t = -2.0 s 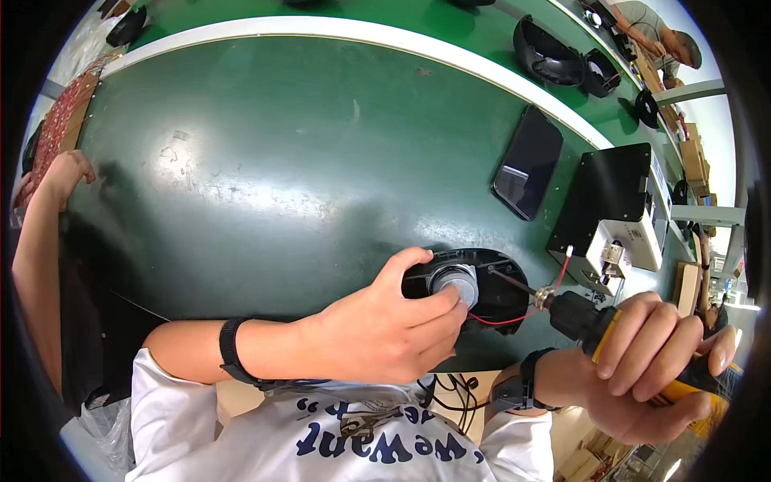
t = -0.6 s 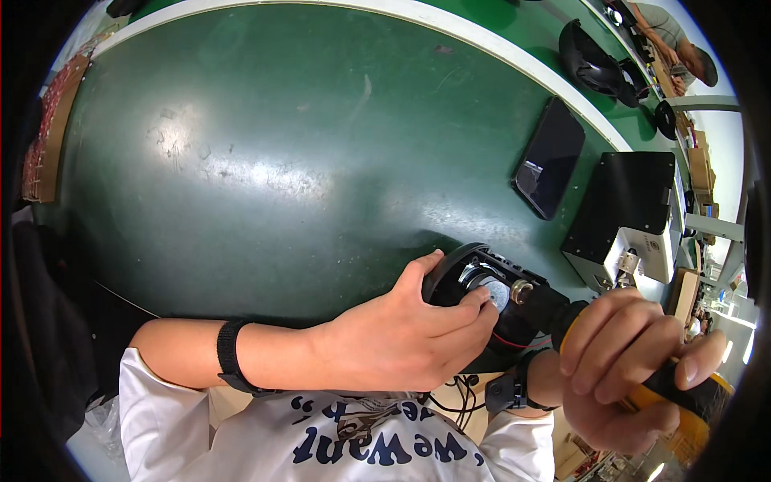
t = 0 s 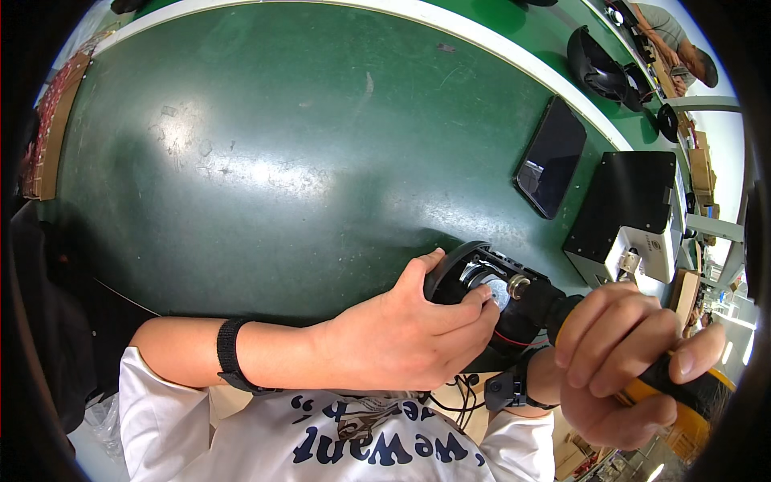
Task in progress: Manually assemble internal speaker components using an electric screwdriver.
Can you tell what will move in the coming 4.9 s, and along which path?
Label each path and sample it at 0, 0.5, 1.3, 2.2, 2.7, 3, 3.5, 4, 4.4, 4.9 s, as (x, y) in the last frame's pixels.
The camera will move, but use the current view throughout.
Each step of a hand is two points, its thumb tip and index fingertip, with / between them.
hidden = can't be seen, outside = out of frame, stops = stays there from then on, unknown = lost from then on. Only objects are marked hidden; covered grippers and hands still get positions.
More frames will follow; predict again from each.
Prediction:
yellow electric screwdriver: (626, 365) (628, 374) (652, 368) (710, 347) (658, 399) (647, 393) (640, 387) (635, 390) (630, 398) (642, 414)
black speaker housing with driver and red wire: (484, 301) (487, 301) (483, 293) (471, 277) (478, 282) (481, 285) (483, 283) (483, 283) (488, 282) (491, 280)
left hand: (453, 340)/(467, 324) (454, 342)/(468, 325) (453, 342)/(469, 320) (443, 315)/(480, 303) (450, 316)/(482, 308) (454, 321)/(480, 312) (452, 320)/(483, 309) (454, 320)/(484, 309) (457, 322)/(490, 307) (463, 317)/(492, 303)
right hand: (650, 443)/(688, 357) (640, 454)/(673, 367) (643, 366)/(656, 304) (724, 323)/(722, 311) unknown

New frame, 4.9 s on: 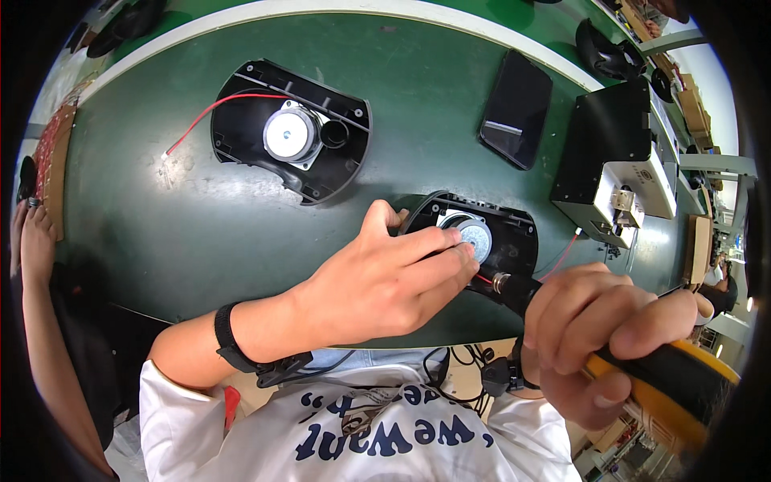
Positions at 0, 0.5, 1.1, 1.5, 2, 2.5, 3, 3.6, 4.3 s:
yellow electric screwdriver: (626, 361) (700, 429) (730, 151) stops
black speaker housing with driver and red wire: (467, 245) (485, 246) outside outside outside outside hidden hidden hidden
black speaker housing with driver and red wire: (290, 133) (290, 133) (290, 133) (290, 133) (410, 236) (423, 296) (421, 296) (434, 286) (430, 298)
left hand: (437, 284)/(465, 265) (434, 309)/(481, 277) outside outside (337, 313)/(315, 127) (405, 328)/(420, 224) (391, 341)/(428, 266) (402, 331)/(424, 294) (400, 316)/(424, 261)

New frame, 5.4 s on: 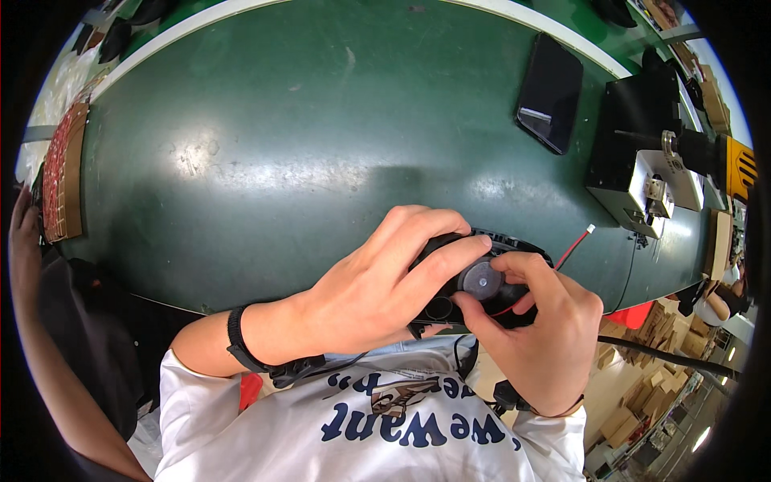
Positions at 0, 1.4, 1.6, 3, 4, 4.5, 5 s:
yellow electric screwdriver: (728, 165) (728, 165) (728, 165) hidden hidden (652, 241) (588, 208)
black speaker housing with driver and red wire: (481, 281) (483, 284) (483, 283) (475, 274) (504, 253) (512, 256) (511, 255)
left hand: (441, 310)/(478, 242) (443, 315)/(479, 249) (444, 312)/(480, 248) (444, 309)/(468, 288) (471, 287)/(494, 275) (485, 300)/(494, 282) (487, 302)/(491, 285)

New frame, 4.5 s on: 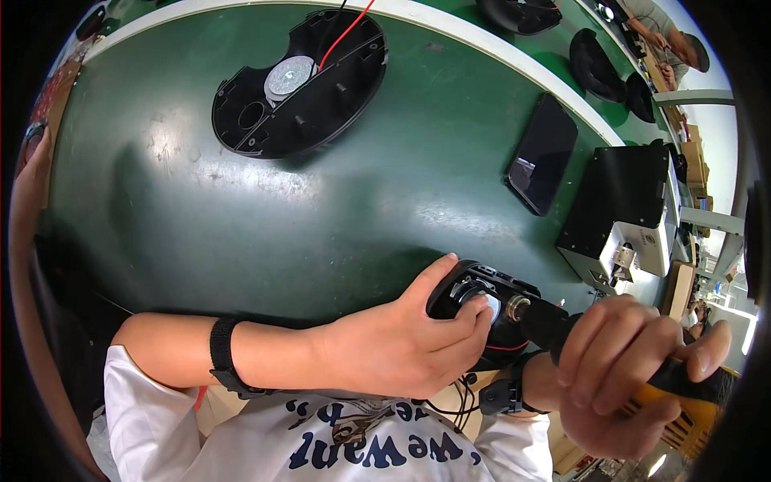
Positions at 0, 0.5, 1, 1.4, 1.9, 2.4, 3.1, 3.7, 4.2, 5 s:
yellow electric screwdriver: (632, 371) (626, 359) (628, 362) (632, 360) (701, 323) (667, 381) (610, 407) (599, 407) (592, 408) (655, 345)
black speaker housing with driver and red wire: (484, 312) (485, 312) (484, 310) (470, 305) (464, 295) (471, 296) stops
left hand: (451, 348)/(461, 331) (453, 351)/(458, 334) (452, 352)/(456, 337) (449, 353)/(468, 331) (442, 329)/(463, 318) (437, 327)/(472, 314) (446, 331)/(470, 318) (447, 329)/(471, 318) (447, 328)/(474, 316) (433, 345)/(479, 322)
right hand: (667, 431)/(701, 355) (655, 409)/(688, 332) (626, 383)/(665, 310) (606, 401)/(660, 320) (720, 307)/(721, 293) unknown

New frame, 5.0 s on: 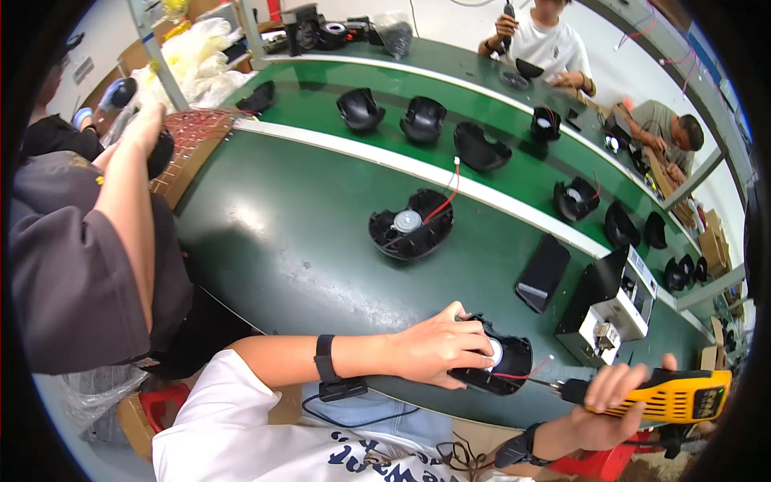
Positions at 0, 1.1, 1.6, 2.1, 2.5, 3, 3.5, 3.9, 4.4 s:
yellow electric screwdriver: (651, 395) (649, 319) (666, 263) stops
black speaker housing with driver and red wire: (492, 355) (340, 110) (340, 110) (340, 110) (340, 110) (340, 110) hidden hidden hidden
black speaker housing with driver and red wire: (411, 224) (411, 224) (459, 299) (465, 333) (456, 327) (455, 341) stops
left hand: (461, 387)/(491, 365) (400, 170)/(392, 129) (446, 339)/(456, 265) (428, 379)/(455, 329) (417, 381)/(466, 280) (422, 366)/(468, 312) (426, 360)/(460, 304) (429, 355)/(460, 303) (426, 363)/(460, 306)
right hand: (638, 401)/(666, 349) (585, 334)/(591, 303) (480, 348)/(504, 323) (478, 370)/(532, 330) (448, 384)/(473, 351) (514, 341)/(536, 327) (439, 352)/(466, 340) stops

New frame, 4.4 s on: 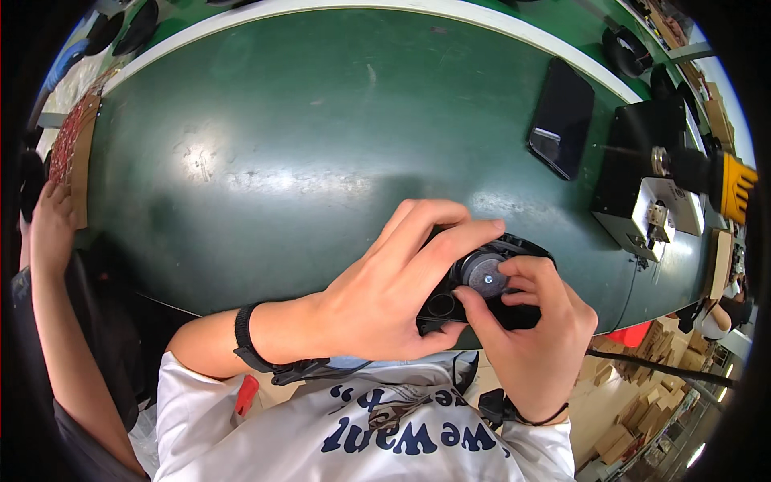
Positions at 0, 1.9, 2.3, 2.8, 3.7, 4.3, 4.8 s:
yellow electric screwdriver: (723, 181) (723, 181) (723, 181) (723, 181) (723, 181) (723, 181) (727, 206)
black speaker housing with driver and red wire: (487, 280) (489, 274) (494, 278) (490, 281) (486, 281) (488, 277) (499, 270)
left hand: (449, 305)/(490, 224) (443, 312)/(484, 274) (457, 313)/(496, 262) (454, 303)/(501, 251) (448, 302)/(499, 255) (440, 318)/(480, 281) (476, 320)/(480, 289)

